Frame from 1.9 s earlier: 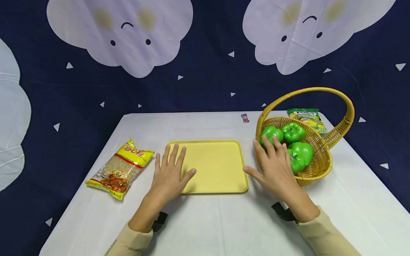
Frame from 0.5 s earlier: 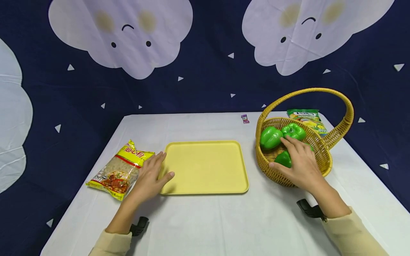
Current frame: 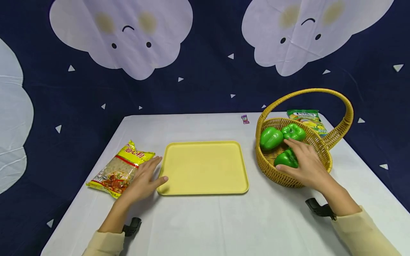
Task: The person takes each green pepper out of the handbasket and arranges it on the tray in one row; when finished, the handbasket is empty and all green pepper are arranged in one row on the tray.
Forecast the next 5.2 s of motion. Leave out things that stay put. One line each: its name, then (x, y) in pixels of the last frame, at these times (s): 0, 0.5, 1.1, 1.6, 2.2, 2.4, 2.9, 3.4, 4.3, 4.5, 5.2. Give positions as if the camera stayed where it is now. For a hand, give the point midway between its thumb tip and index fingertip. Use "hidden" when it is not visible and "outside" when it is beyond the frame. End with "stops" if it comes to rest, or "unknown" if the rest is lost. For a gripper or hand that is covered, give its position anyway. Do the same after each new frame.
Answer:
green bell pepper: (288, 161) (288, 161) (288, 161) (288, 161) (288, 161) (288, 161) (288, 161) (290, 162) (290, 160) (289, 158) (280, 151)
left hand: (165, 168) (162, 170) (163, 174) (161, 176) (161, 178) (161, 178) (161, 179) (164, 181) stops
right hand: (282, 154) (286, 155) (289, 157) (290, 159) (290, 159) (290, 160) (289, 160) (289, 160) (291, 156) (291, 154) (282, 148)

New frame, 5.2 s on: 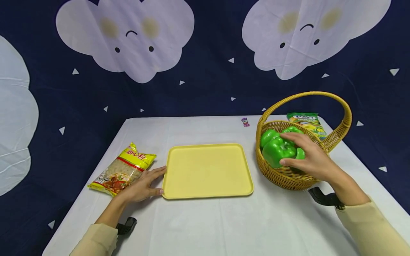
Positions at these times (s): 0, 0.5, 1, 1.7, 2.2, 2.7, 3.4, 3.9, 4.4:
green bell pepper: (279, 152) (259, 153) (240, 159) (222, 162) (208, 165) (198, 164) (185, 165) (180, 164) (178, 166)
right hand: (282, 149) (261, 150) (240, 157) (220, 161) (206, 163) (196, 163) (183, 164) (178, 163) (176, 164)

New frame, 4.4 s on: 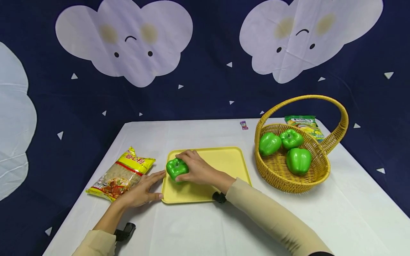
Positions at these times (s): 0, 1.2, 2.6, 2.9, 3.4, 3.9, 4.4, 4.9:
green bell pepper: (177, 169) (170, 175) stops
right hand: (175, 168) (172, 171) (213, 156) (232, 152) (263, 153) (288, 155) (299, 155) (297, 155)

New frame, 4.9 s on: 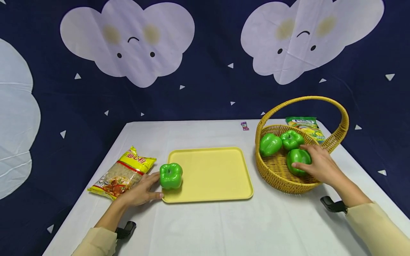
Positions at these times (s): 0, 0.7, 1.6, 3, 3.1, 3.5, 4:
green bell pepper: (299, 161) (296, 160) (293, 167) (292, 166) (291, 164) (287, 158) (277, 152)
right hand: (298, 156) (295, 154) (289, 162) (290, 159) (290, 158) (288, 153) (281, 149)

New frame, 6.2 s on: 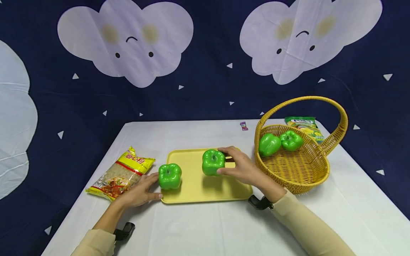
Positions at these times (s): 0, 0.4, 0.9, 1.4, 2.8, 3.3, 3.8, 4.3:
green bell pepper: (213, 162) (205, 166) (199, 170) (195, 174) stops
right hand: (218, 161) (210, 165) (204, 168) (200, 172) (195, 172) (198, 169) (213, 158) (232, 147)

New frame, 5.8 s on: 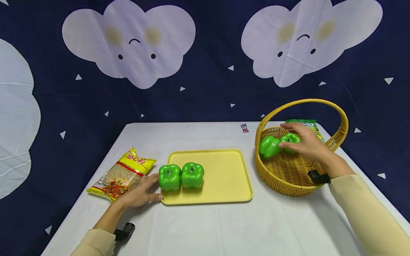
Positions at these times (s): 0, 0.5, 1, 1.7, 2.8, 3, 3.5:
right hand: (281, 136) (283, 134) (286, 137) (286, 141) (289, 141) (290, 138) (289, 135)

